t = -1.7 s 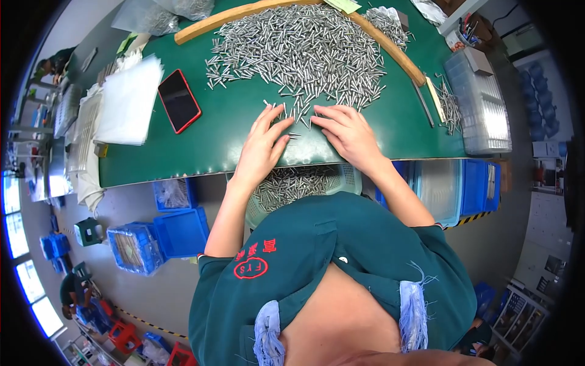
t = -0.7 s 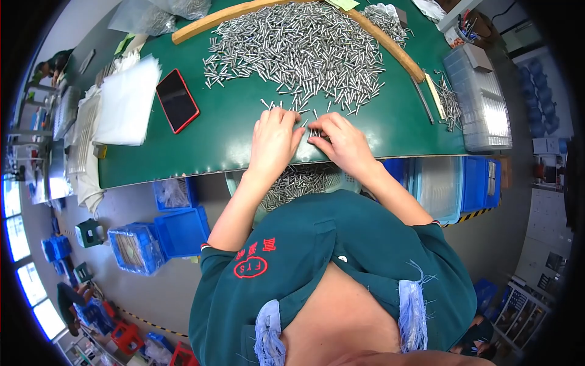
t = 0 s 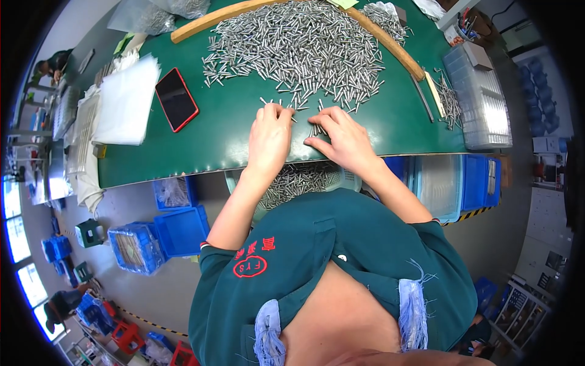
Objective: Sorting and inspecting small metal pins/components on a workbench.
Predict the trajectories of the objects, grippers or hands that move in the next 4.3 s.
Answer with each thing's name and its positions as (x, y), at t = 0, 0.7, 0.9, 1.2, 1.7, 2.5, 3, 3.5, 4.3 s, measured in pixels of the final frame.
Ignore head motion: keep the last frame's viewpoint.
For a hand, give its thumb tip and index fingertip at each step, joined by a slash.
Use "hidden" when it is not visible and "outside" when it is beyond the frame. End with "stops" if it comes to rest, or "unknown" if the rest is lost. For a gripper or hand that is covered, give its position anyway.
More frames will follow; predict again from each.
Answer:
bunch of small metal pins: (316, 130) (315, 132) (313, 135) (314, 158) (313, 168) (310, 163) (308, 163) (308, 163) (306, 156)
left hand: (290, 124)/(290, 116) (301, 143)/(301, 133) (312, 167)/(320, 159) (308, 166)/(322, 166) (315, 170)/(325, 172) (316, 168)/(323, 171) (316, 169)/(322, 171) (318, 167)/(322, 173) (311, 158)/(321, 160)
right hand: (313, 139)/(315, 124) (317, 142)/(314, 118) (314, 141)/(312, 127) (319, 161)/(314, 153) (323, 169)/(311, 157) (321, 164)/(311, 155) (320, 164)/(311, 155) (320, 160)/(310, 155) (333, 150)/(326, 150)

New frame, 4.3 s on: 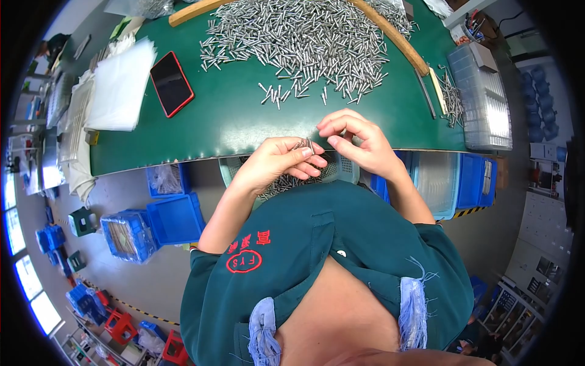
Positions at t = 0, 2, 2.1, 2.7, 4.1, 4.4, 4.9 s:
bunch of small metal pins: (304, 145) (303, 133) (302, 133) (303, 138) (306, 147) stops
left hand: (309, 148)/(319, 150) (308, 136)/(319, 138) (307, 136)/(318, 138) (304, 136)/(317, 144) (311, 151)/(320, 156) stops
right hand: (333, 141)/(325, 140) (321, 118)/(310, 111) (319, 123)/(308, 116) (315, 137)/(306, 130) (317, 136)/(299, 120) (321, 132)/(301, 118) (316, 136)/(299, 115)

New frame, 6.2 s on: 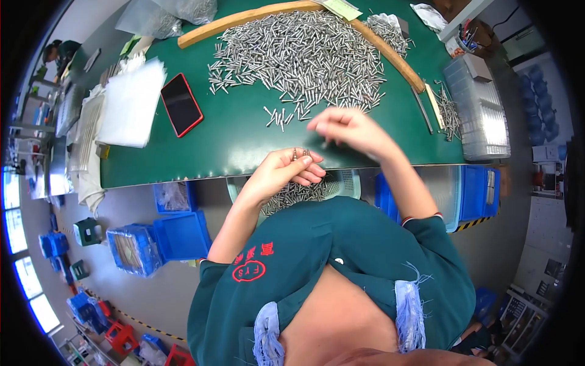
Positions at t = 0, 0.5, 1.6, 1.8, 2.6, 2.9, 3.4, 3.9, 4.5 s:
bunch of small metal pins: (300, 155) (305, 162) (310, 174) hidden hidden hidden hidden hidden hidden
left hand: (308, 155)/(317, 160) (312, 164)/(321, 171) (277, 151)/(284, 145) (282, 144)/(286, 138) (297, 147)/(294, 139) (298, 147)/(295, 139) (297, 146)/(295, 139) (293, 150)/(290, 140) (289, 151)/(290, 144)
right hand: (321, 123)/(313, 125) (317, 153)/(307, 152) (314, 168)/(306, 167) (310, 161)/(305, 157) (308, 138)/(308, 128) (302, 115)/(305, 109) (385, 26)/(390, 22) (315, 151)/(308, 138) (313, 148)/(316, 142)

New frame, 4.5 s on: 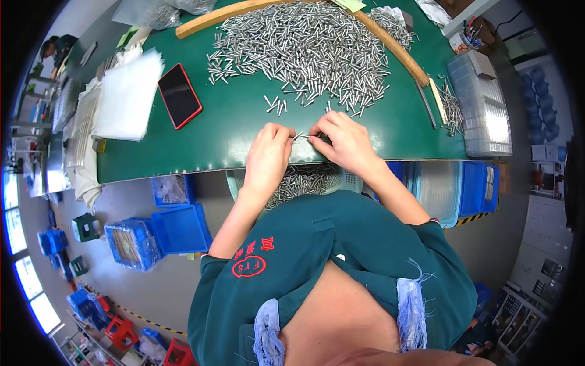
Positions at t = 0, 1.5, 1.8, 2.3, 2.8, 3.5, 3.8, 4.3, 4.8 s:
bunch of small metal pins: (306, 136) (306, 150) (313, 170) (304, 164) (305, 160) (305, 159) (305, 158) (305, 157) (302, 153)
left hand: (289, 142)/(291, 136) (303, 173)/(314, 170) (304, 170)/(316, 171) (306, 166)/(316, 164) (308, 164)/(317, 164) (309, 163)/(317, 164) (309, 163)/(317, 164) (310, 163)/(316, 168) (306, 158)/(315, 161)
right hand: (314, 140)/(317, 134) (308, 154)/(306, 145) (314, 179)/(309, 167) (315, 170)/(303, 156) (314, 171)/(304, 155) (318, 167)/(308, 153) (318, 164)/(309, 149) (318, 159)/(314, 152) (322, 149)/(321, 147)

